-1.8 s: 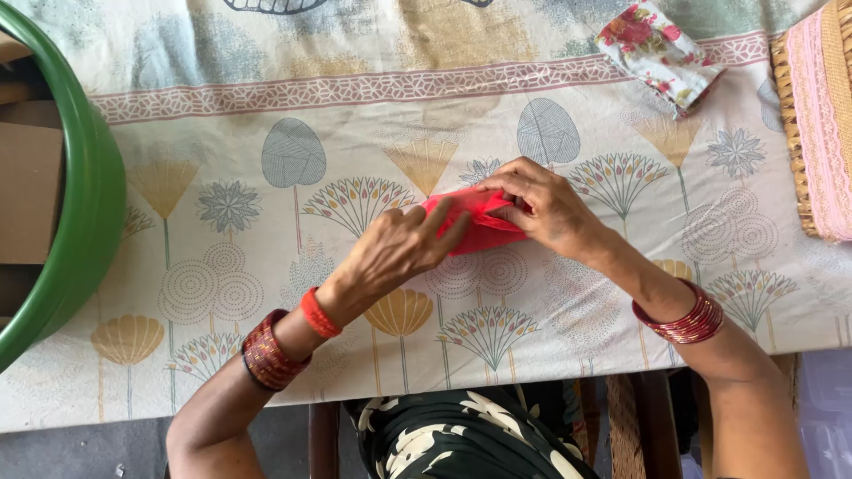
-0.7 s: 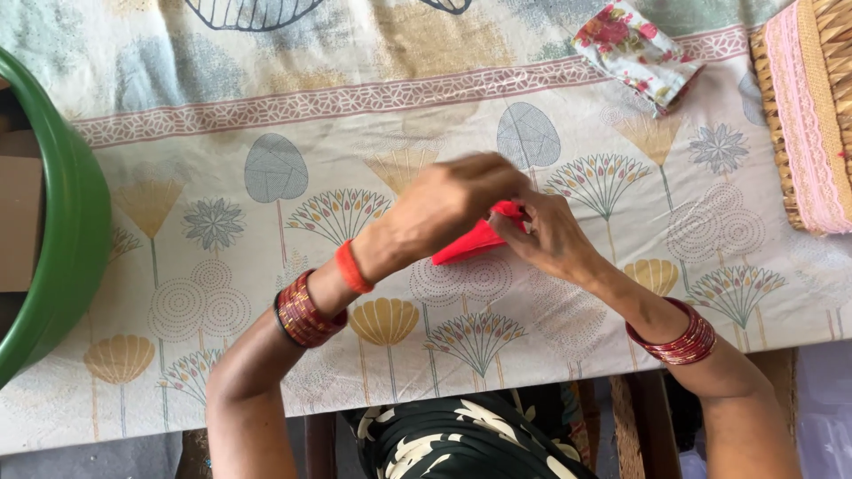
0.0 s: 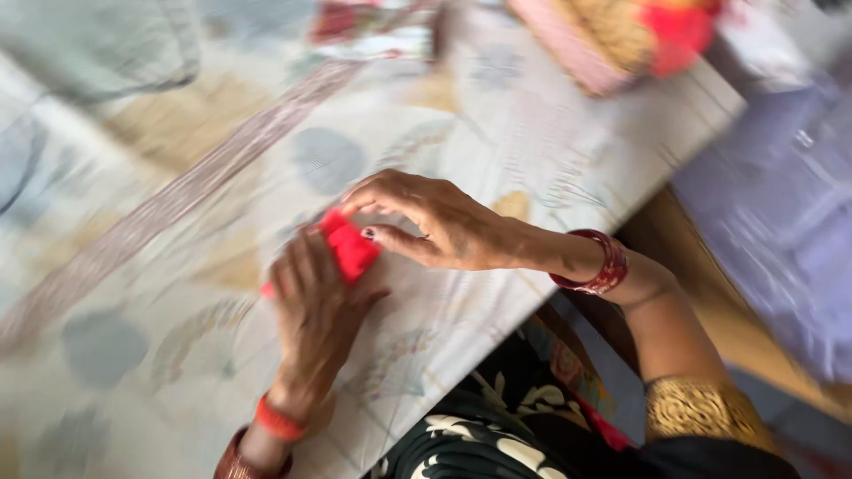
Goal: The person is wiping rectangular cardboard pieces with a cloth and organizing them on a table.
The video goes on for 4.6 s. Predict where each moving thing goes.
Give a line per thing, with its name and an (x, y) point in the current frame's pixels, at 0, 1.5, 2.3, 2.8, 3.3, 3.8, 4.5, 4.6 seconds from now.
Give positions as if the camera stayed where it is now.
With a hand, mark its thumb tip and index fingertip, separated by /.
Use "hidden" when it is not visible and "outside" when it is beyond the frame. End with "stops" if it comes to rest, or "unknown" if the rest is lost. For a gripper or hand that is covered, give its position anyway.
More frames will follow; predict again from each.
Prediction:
red folded cloth: (338, 250) (222, 320) (134, 412) (252, 310) (304, 257) (316, 255) (287, 280) (287, 280)
clear plastic box: hidden (698, 155) (281, 225) (253, 251) (279, 270) (288, 269) (296, 272) (298, 267)
left hand: (389, 293)/(314, 229) (168, 311)/(214, 238) (64, 448)/(92, 373) (282, 325)/(255, 292) (304, 256)/(306, 225) (314, 249)/(308, 211) (262, 321)/(209, 280) (268, 313)/(210, 263)
right hand: (374, 229)/(351, 201) (714, 209)/(696, 199) (330, 183)/(279, 178) (288, 205)/(256, 198) (310, 201)/(267, 199) (307, 194)/(269, 193) (373, 277)/(345, 264) (371, 275)/(342, 263)

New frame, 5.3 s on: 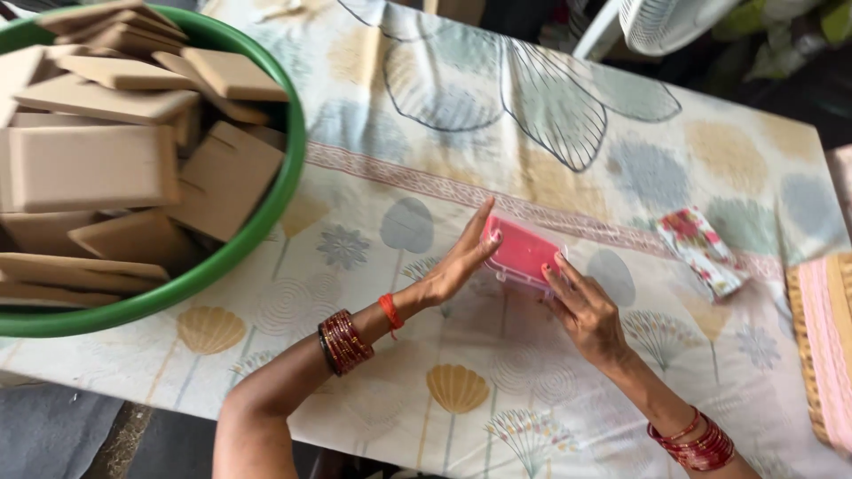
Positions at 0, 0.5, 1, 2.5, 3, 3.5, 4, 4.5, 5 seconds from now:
red folded cloth: (522, 251) (439, 118) (440, 27) (438, 26) (434, 18) (424, 33) stops
clear plastic box: (522, 254) (439, 121) (440, 28) (437, 28) (435, 20) (424, 36) stops
brown rectangular cardboard piece: (213, 92) (213, 92) (213, 92) (213, 92) (213, 92) (213, 92) (229, 98) (520, 230) (545, 273)
brown rectangular cardboard piece: (234, 75) (234, 75) (234, 75) (234, 75) (234, 75) (234, 75) (229, 86) (497, 231) (607, 302)
left hand: (493, 240)/(486, 196) (406, 173)/(405, 164) (452, 194)/(459, 198) (445, 193)/(452, 202) (445, 194)/(451, 202) (449, 200)/(453, 204) (445, 221)/(447, 217) (433, 219)/(432, 223) (463, 233)/(461, 222)
right hand: (541, 302)/(542, 266) (477, 137)/(477, 124) (454, 47)/(458, 40) (452, 50)/(456, 40) (451, 43)/(454, 26) (338, 60)/(334, 24) (266, 117)/(224, 68) (522, 233)/(527, 207) (708, 264)/(737, 244)

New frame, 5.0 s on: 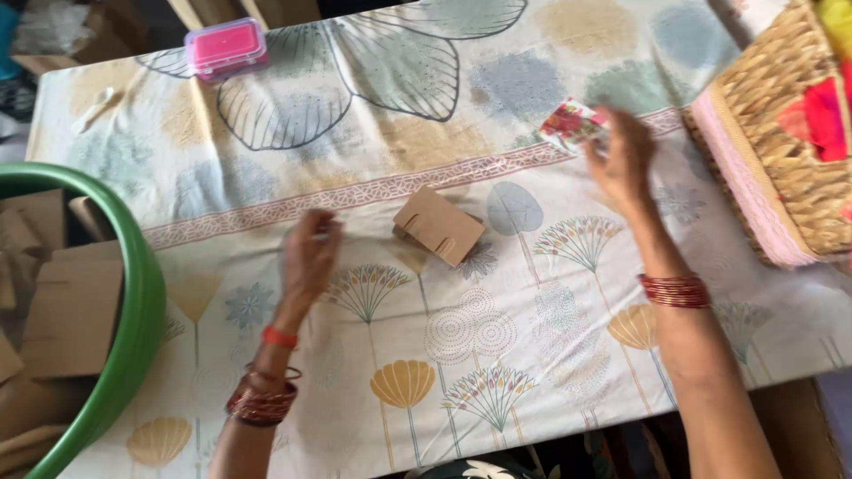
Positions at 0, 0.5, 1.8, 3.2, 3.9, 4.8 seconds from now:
floral wiping cloth: (575, 128) (586, 145) (420, 262) (418, 257) (426, 208) (422, 250)
brown rectangular cardboard piece: (439, 225) (455, 234) (412, 218) (419, 225) (438, 256) (439, 226)
left hand: (342, 227)/(336, 218) (448, 249)/(460, 201) (379, 210)/(414, 188) (384, 215)/(428, 196) (403, 228)/(443, 207) (396, 229)/(441, 209)
right hand: (583, 141)/(598, 110) (591, 153)/(608, 142) (432, 291)/(406, 244) (418, 293)/(399, 250) (441, 244)/(428, 201) (432, 276)/(416, 232)

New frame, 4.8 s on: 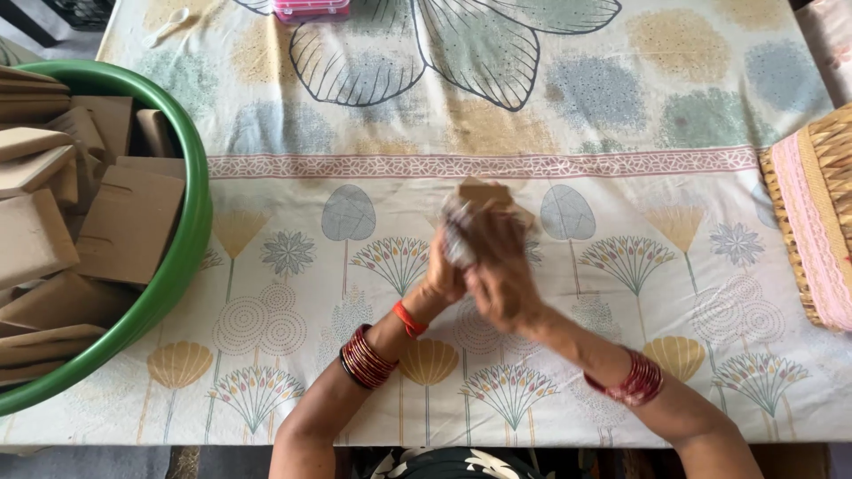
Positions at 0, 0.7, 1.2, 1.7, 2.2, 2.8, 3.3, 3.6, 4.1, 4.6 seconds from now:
floral wiping cloth: (473, 232) (508, 185) (519, 186) (518, 184) (523, 181) (537, 196) (526, 211) (502, 272) (502, 267) (501, 252)
brown rectangular cardboard piece: (483, 213) (486, 246) (492, 248) (491, 248) (495, 246) (499, 245) (507, 256) (481, 227) (479, 228) (476, 214)
left hand: (442, 207)/(489, 197) (466, 213)/(496, 206) (474, 213)/(506, 209) (473, 214)/(505, 205) (476, 215)/(501, 205) (488, 218)/(482, 192) (502, 230)/(477, 195) (477, 209)/(453, 190) (491, 220)/(452, 194) (484, 225)/(490, 204)
right hand: (471, 260)/(465, 213) (497, 229)/(496, 181) (508, 229)/(507, 185) (506, 229)/(509, 184) (514, 220)/(512, 181) (540, 226)/(517, 221) (519, 241)/(532, 190) (522, 252)/(500, 227) (521, 265)/(504, 231) (512, 278)/(499, 236)

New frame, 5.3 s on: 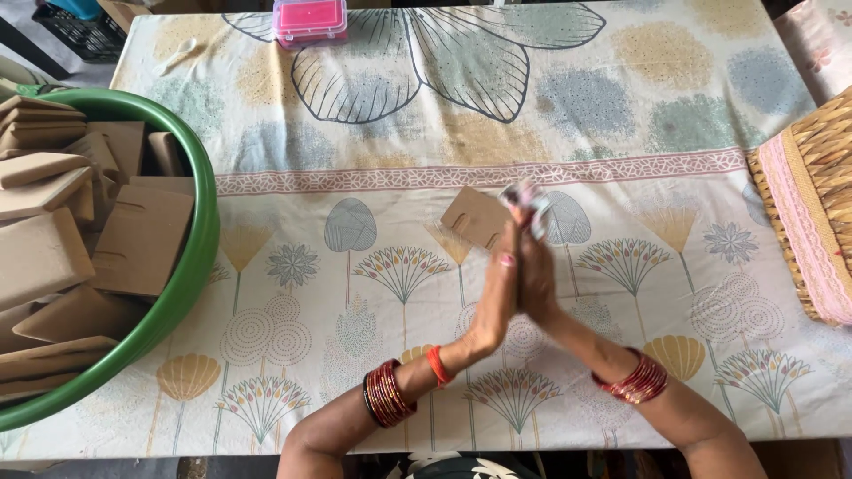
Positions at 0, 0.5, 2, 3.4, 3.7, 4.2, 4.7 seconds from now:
floral wiping cloth: (527, 210) (500, 228) (492, 243) (551, 184) (498, 239) (494, 249) (517, 224)
brown rectangular cardboard piece: (516, 253) (495, 260) (497, 214) (525, 251) (498, 217) (496, 219) (495, 239)
left hand: (493, 253)/(507, 227) (479, 242)/(504, 230) (474, 217)/(512, 218) (506, 235)/(535, 235) (475, 227)/(513, 224) (472, 238)/(511, 232) (485, 226)/(515, 223)
right hand: (521, 244)/(524, 220) (507, 256)/(517, 208) (488, 266)/(500, 221) (551, 206)/(558, 174) (494, 257)/(506, 211) (495, 268)/(505, 223) (514, 246)/(516, 213)

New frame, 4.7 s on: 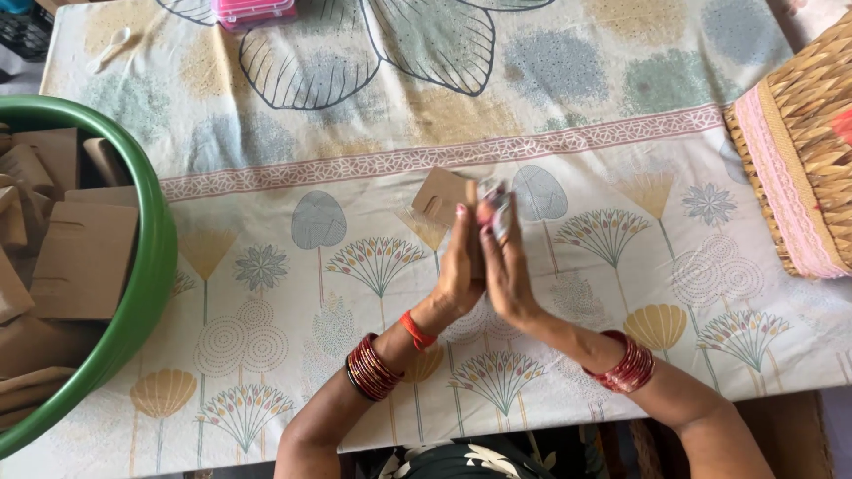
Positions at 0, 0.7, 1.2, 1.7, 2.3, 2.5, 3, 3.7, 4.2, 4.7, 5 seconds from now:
floral wiping cloth: (494, 209) (473, 224) (486, 207) (492, 197) (486, 231) (514, 193) (496, 229) (477, 213) (475, 211) (478, 211) (490, 217)
brown rectangular cardboard piece: (474, 226) (450, 208) (461, 226) (469, 223) (457, 206) (494, 238) (470, 220) stops
left hand: (461, 214)/(494, 207) (444, 200)/(455, 191) (463, 209)/(472, 202) (467, 211)/(474, 202) (448, 200)/(432, 179) (476, 222)/(462, 195) (457, 211)/(465, 196) (456, 211)/(486, 203) (465, 210)/(491, 197) (467, 211)/(492, 206) (468, 210)/(497, 203)
right hand: (492, 233)/(493, 198) (494, 235)/(488, 208) (495, 232)/(500, 192) (506, 224)/(504, 195) (505, 236)/(486, 220) (519, 224)/(501, 208) (502, 249)/(482, 224) (482, 241)/(478, 190) (486, 238)/(483, 191) (489, 238)/(488, 187) (494, 239)/(500, 200)

